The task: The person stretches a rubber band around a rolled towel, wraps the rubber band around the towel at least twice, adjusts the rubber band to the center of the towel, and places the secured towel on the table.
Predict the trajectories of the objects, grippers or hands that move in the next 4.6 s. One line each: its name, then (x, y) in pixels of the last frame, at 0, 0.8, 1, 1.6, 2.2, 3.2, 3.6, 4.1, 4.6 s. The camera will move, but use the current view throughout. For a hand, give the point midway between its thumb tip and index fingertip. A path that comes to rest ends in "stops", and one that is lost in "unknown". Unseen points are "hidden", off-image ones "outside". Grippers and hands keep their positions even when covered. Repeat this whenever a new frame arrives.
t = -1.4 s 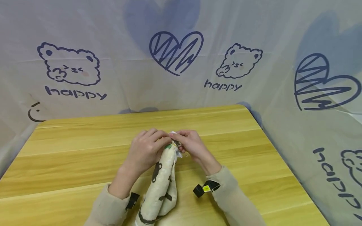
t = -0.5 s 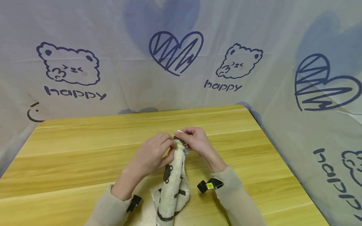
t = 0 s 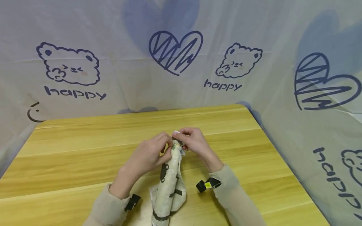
rolled bear-print towel: (169, 180) (169, 179) (167, 175) (166, 176) (180, 174) (174, 175) (177, 175) (181, 171) (179, 174)
thin rubber band: (177, 144) (179, 144) (179, 142) (173, 142) (177, 140) (172, 142) (175, 141) (177, 137) (175, 141)
left hand: (169, 147) (172, 148) (173, 143) (168, 137) (171, 139) (165, 142) (166, 144) (170, 144) (169, 139)
right hand: (172, 135) (176, 131) (176, 128) (172, 129) (173, 127) (168, 131) (171, 131) (174, 126) (171, 130)

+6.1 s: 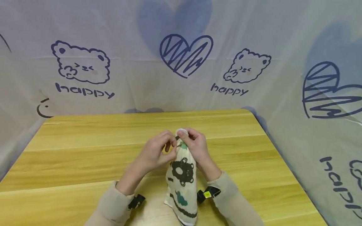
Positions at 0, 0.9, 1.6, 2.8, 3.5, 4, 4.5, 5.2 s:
rolled bear-print towel: (183, 177) (181, 178) (179, 177) (174, 180) (174, 181) (171, 179) (173, 179) (164, 178)

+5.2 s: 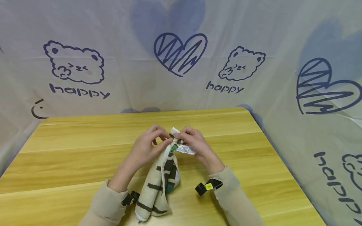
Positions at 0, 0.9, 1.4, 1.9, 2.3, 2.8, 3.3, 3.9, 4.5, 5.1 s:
rolled bear-print towel: (160, 177) (161, 182) (162, 182) (160, 179) (168, 179) (164, 175) (166, 174) (165, 173) (165, 171) (163, 173)
left hand: (171, 139) (171, 146) (170, 148) (167, 142) (170, 144) (169, 139) (170, 141) (170, 138) (169, 136) (167, 146)

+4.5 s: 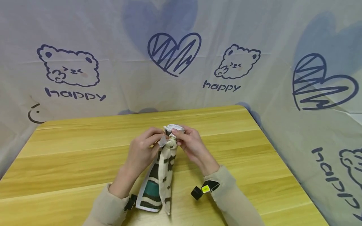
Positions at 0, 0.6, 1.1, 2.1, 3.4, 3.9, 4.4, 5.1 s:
rolled bear-print towel: (162, 171) (160, 174) (161, 176) (161, 178) (165, 171) (164, 174) (159, 173) (171, 173)
thin rubber band: (171, 139) (169, 143) (171, 143) (170, 142) (174, 145) (175, 148) (170, 145) (175, 143)
left hand: (165, 137) (163, 146) (164, 146) (167, 144) (171, 144) (174, 149) (167, 144) (170, 146)

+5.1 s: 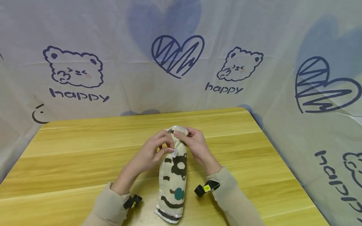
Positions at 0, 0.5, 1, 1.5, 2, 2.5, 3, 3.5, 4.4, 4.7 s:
left hand: (173, 148) (172, 144) (171, 148) (167, 147) (167, 148) (170, 140) (172, 139) (173, 140) (173, 144) (172, 151)

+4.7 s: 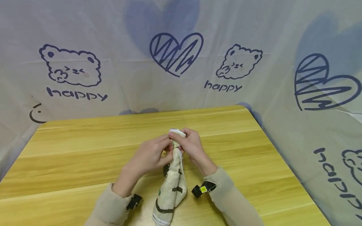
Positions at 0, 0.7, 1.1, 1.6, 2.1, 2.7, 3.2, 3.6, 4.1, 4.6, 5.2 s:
rolled bear-print towel: (173, 177) (172, 175) (175, 174) (176, 171) (177, 170) (174, 169) (178, 172) (176, 170) (174, 172) (176, 167) (170, 167)
left hand: (171, 150) (168, 150) (172, 150) (169, 145) (169, 139) (171, 141) (173, 152) (172, 150) (170, 149) (173, 143) (174, 142)
right hand: (173, 135) (170, 130) (174, 131) (172, 129) (172, 131) (172, 131) (173, 131) (174, 130) (173, 132) (177, 128) (177, 128)

